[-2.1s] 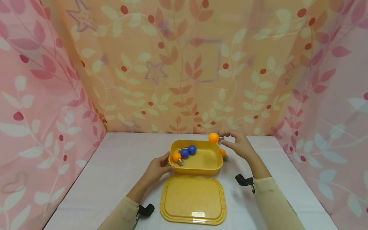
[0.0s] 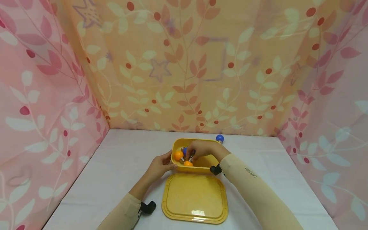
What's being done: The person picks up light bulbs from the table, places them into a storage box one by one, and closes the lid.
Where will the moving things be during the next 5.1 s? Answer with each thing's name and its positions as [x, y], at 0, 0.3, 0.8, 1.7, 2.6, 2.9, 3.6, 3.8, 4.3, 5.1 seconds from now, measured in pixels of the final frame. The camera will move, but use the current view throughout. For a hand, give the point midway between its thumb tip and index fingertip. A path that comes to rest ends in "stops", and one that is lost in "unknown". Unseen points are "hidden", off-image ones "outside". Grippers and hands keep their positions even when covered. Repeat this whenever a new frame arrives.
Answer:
orange light bulb: [227, 153] [227, 153] [227, 153] [227, 153] [227, 153] [227, 153] [227, 153] [227, 153] [227, 153] [231, 146]
right hand: [188, 162] [189, 160] [194, 151] [214, 142] [229, 148] [230, 151] [228, 156] [228, 158] [229, 158] [234, 150]

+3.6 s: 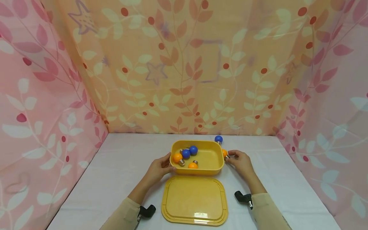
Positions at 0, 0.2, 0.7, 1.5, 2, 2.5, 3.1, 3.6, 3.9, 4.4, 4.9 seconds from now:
orange light bulb: [225, 153] [225, 153] [225, 154] [228, 147] [225, 139] [216, 137] [207, 142] [202, 150] [201, 153] [200, 156] [205, 153]
right hand: [227, 157] [227, 158] [228, 158] [233, 150] [230, 141] [221, 136] [210, 140] [204, 145] [202, 149] stops

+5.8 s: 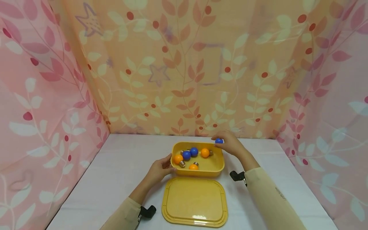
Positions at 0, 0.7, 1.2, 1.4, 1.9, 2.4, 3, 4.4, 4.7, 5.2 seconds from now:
blue light bulb: [219, 141] [219, 141] [219, 141] [219, 141] [219, 141] [218, 141] [220, 141] [225, 132] [221, 130] [211, 134]
right hand: [212, 143] [221, 144] [226, 145] [226, 144] [223, 141] [220, 141] [221, 142] [229, 134] [225, 131] [215, 134]

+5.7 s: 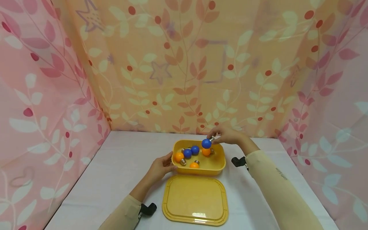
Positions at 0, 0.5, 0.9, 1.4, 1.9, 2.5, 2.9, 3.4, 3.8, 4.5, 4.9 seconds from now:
blue light bulb: [207, 143] [203, 153] [201, 158] [203, 161] [207, 160] [216, 166] stops
left hand: [174, 159] [174, 159] [174, 159] [174, 159] [174, 159] [174, 159] [174, 159] [174, 159] [174, 159] [170, 171] [166, 178]
right hand: [209, 142] [204, 151] [202, 155] [201, 158] [202, 155] [206, 150] [210, 151] [215, 153] [218, 157] [227, 172] [227, 181]

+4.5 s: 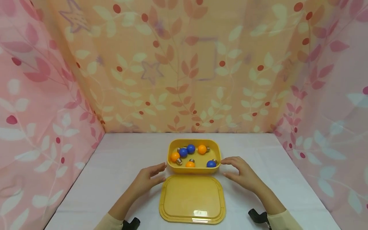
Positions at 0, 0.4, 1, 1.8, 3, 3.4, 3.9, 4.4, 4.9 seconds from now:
yellow plastic box lid: [192, 199] [192, 199] [192, 199] [192, 199] [195, 186] [196, 178] [195, 168] [194, 154] [194, 150]
left hand: [165, 172] [161, 179] [161, 193] [163, 195] [161, 183] [162, 176] [161, 170] [163, 165] [161, 157]
right hand: [222, 170] [223, 179] [222, 191] [220, 195] [225, 182] [227, 176] [227, 172] [226, 164] [226, 156]

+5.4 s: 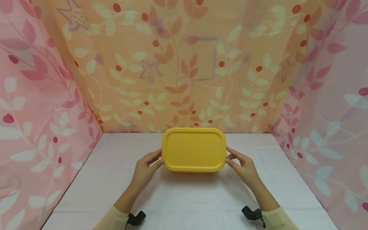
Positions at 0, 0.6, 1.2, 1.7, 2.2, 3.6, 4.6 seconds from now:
left hand: [162, 155] [164, 161] [163, 161] [164, 157] [165, 155] [167, 157] [165, 162]
right hand: [226, 155] [226, 159] [224, 161] [222, 156] [219, 155] [219, 158] [220, 161]

